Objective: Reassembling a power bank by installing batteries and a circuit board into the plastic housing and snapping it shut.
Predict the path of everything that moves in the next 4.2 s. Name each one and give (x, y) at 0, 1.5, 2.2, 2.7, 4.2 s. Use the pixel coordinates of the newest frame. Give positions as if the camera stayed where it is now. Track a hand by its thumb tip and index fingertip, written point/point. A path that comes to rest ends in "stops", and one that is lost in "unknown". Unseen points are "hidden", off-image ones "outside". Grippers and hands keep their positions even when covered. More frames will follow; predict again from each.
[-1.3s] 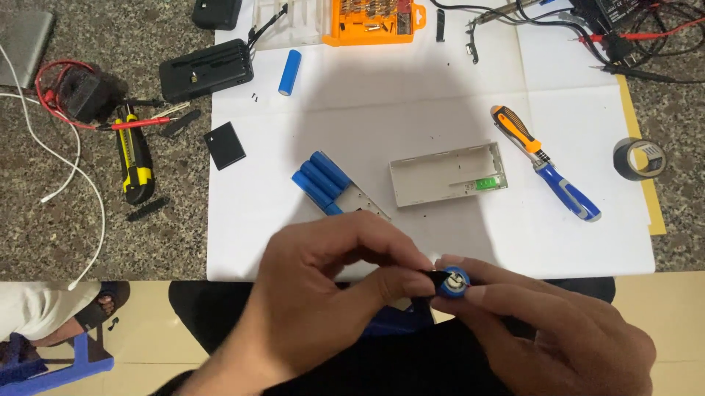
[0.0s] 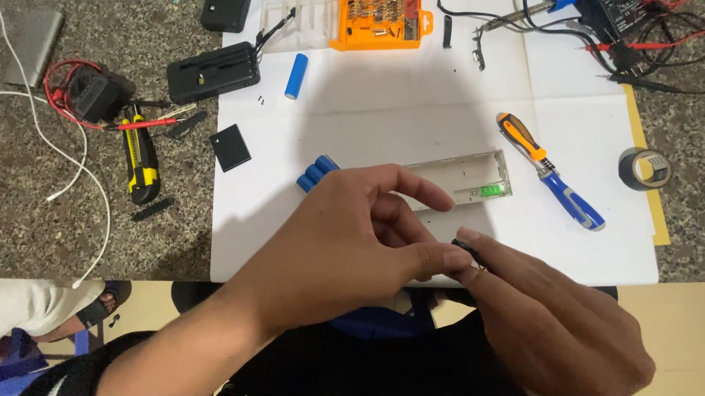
blue battery wired to a circuit board: (469, 255) (476, 253) (465, 259) (469, 275) (411, 262)
left hand: (467, 258)/(452, 220) (487, 265)/(454, 226) (474, 268)/(460, 240) (454, 276)/(475, 249) (375, 268)/(384, 244)
right hand: (502, 270)/(450, 259) (496, 301)/(474, 282) (473, 318)/(464, 282) (457, 275)/(489, 276) (432, 266)/(431, 244)

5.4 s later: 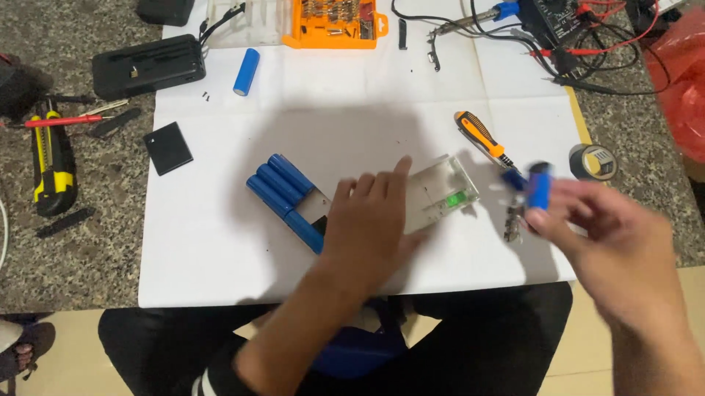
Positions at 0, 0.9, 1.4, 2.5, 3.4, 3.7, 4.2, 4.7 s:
blue battery wired to a circuit board: (536, 191) (437, 188) (437, 186) (447, 187) (447, 185) stops
left hand: (426, 233)/(404, 159) (436, 199)/(424, 185) (433, 194)/(427, 200) (453, 207)/(437, 188) (423, 194)/(445, 199) (419, 191)/(440, 194) (429, 187)/(436, 203) (428, 189)/(435, 202)
right hand: (527, 220)/(541, 185) (518, 172)/(523, 161) (479, 198)/(491, 175) (475, 184)/(485, 177) (486, 188)/(486, 178) stops

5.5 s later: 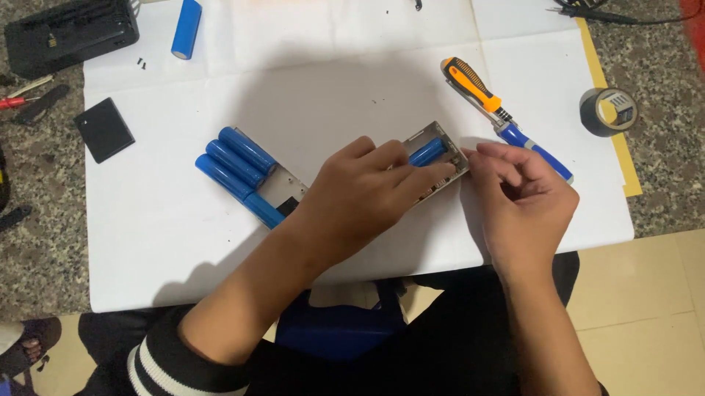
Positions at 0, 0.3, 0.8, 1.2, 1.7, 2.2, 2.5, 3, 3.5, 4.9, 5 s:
blue battery wired to a circuit board: (426, 155) (425, 156) (427, 155) (424, 160) (424, 161) (431, 162) (428, 163) (420, 174) (424, 177) (430, 174) (429, 174)
white plastic power bank housing: (416, 174) (415, 175) (415, 177) (412, 184) (410, 191) (409, 196) (409, 195) (401, 198) (400, 200) (407, 204) (406, 204)
left hand: (416, 165)/(446, 165) (410, 174)/(443, 174) (400, 188)/(437, 186) (409, 182)/(446, 175) (416, 180)/(459, 169) (410, 206)/(442, 162) (413, 181)/(413, 189) (390, 197)/(425, 161) (390, 197)/(426, 175) (393, 201)/(434, 173) (391, 201)/(432, 174)
right hand: (477, 157)/(480, 148) (476, 158)/(478, 150) (471, 158)/(478, 150) (470, 161)/(478, 152) (471, 168)/(476, 157) (450, 165)/(472, 150) (451, 166)/(469, 150) (451, 172)/(464, 153) (451, 173)/(463, 156) (459, 164)/(480, 159) (458, 164)/(479, 159)

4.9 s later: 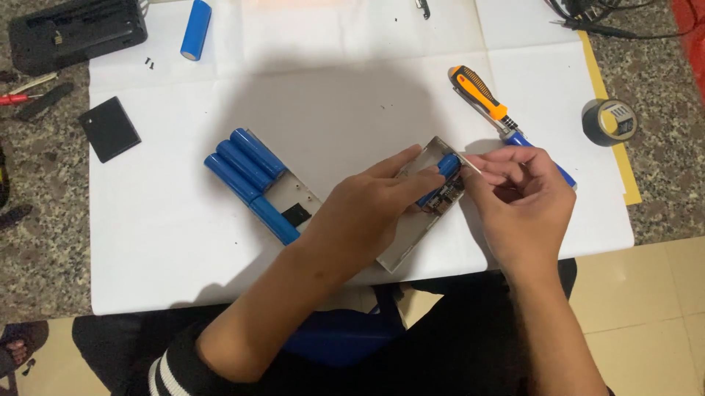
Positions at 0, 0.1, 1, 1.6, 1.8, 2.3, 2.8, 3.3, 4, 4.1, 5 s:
blue battery wired to a circuit board: (439, 176) (439, 176) (441, 176) (441, 171) (436, 171) (434, 181) (431, 184) (430, 193) (434, 223) (446, 221) (422, 209)
white plastic power bank housing: (416, 206) (416, 206) (420, 205) (419, 200) (420, 202) (421, 213) (409, 214) (409, 216) (425, 219) (435, 207) (407, 175)
white power bank cover with blue batteries: (264, 187) (264, 187) (264, 187) (264, 187) (264, 187) (264, 187) (264, 187) (264, 187) (264, 187) (268, 188) (287, 193)
left hand: (402, 203)/(444, 175) (400, 202)/(442, 177) (411, 206)/(436, 197) (405, 202)/(436, 174) (417, 197)/(431, 154) (416, 234)/(396, 141) (375, 212)/(387, 207) (407, 231)/(393, 223) (360, 258)/(443, 151) (348, 209)/(473, 129) (270, 222)/(277, 135)
right hand: (468, 167)/(489, 162) (467, 167)/(488, 162) (455, 185)/(474, 155) (453, 174)/(479, 146) (440, 171)/(474, 138) (429, 181)/(439, 150) (425, 183)/(436, 147) (426, 193)/(438, 160) (438, 233)/(418, 183) (446, 221)/(424, 215) (422, 198)/(395, 192)

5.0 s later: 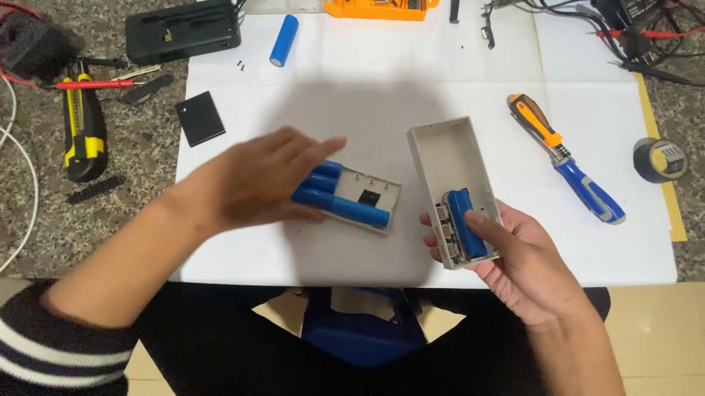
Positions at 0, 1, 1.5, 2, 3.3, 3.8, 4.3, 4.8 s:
blue battery wired to a circuit board: (465, 224) (466, 210) (459, 230) (456, 295) hidden hidden hidden hidden
white plastic power bank housing: (454, 191) (462, 178) (448, 197) (412, 250) (395, 281) (428, 269) (426, 279) (419, 269)
white power bank cover with blue batteries: (339, 195) (356, 172) (357, 205) (388, 270) (384, 265) (427, 250) (429, 259) (423, 247)
left hand: (320, 220)/(339, 141) (328, 156)/(355, 155) (326, 215)/(350, 185) (342, 243)/(359, 240) (421, 258)/(416, 235) (451, 275)/(460, 201) (428, 306)/(453, 223) (419, 301)/(430, 213)
right hand: (468, 214)/(439, 206) (472, 199)/(448, 187) (461, 220)/(434, 199) (445, 212)/(393, 256) (433, 225)/(373, 252) (462, 218)/(408, 220) (478, 223)/(411, 238) (490, 201)/(412, 214)

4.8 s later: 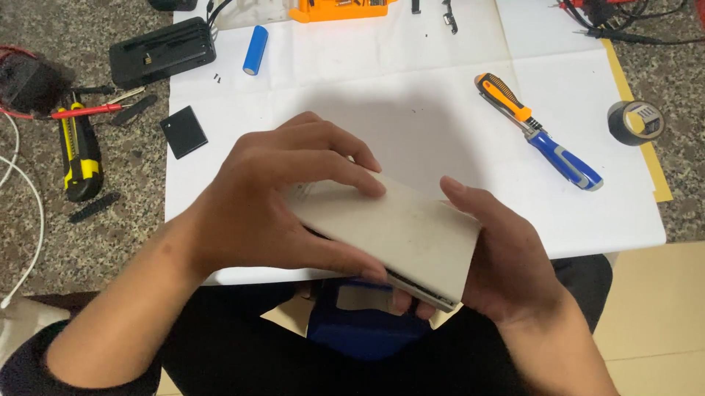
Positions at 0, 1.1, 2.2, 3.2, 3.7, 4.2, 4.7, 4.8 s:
white plastic power bank housing: (380, 253) (384, 254) (412, 282) (421, 293) (419, 287) (379, 244) stops
white power bank cover with blue batteries: (381, 231) (387, 232) (414, 240) (425, 256) (422, 258) (382, 223) stops
left hand: (376, 282)/(376, 196) (375, 283)/(382, 207) (343, 237)/(359, 213) (369, 310)/(353, 234) (365, 303)/(358, 240) (318, 197)/(340, 180) (328, 195)/(345, 182) (346, 212)/(354, 185)
right hand: (445, 180)/(381, 203) (446, 186)/(377, 218) (482, 227)/(388, 214) (486, 232)/(395, 239) (488, 236)/(402, 217) (429, 224)/(369, 194) (420, 220)/(371, 196) (421, 219)/(368, 192)

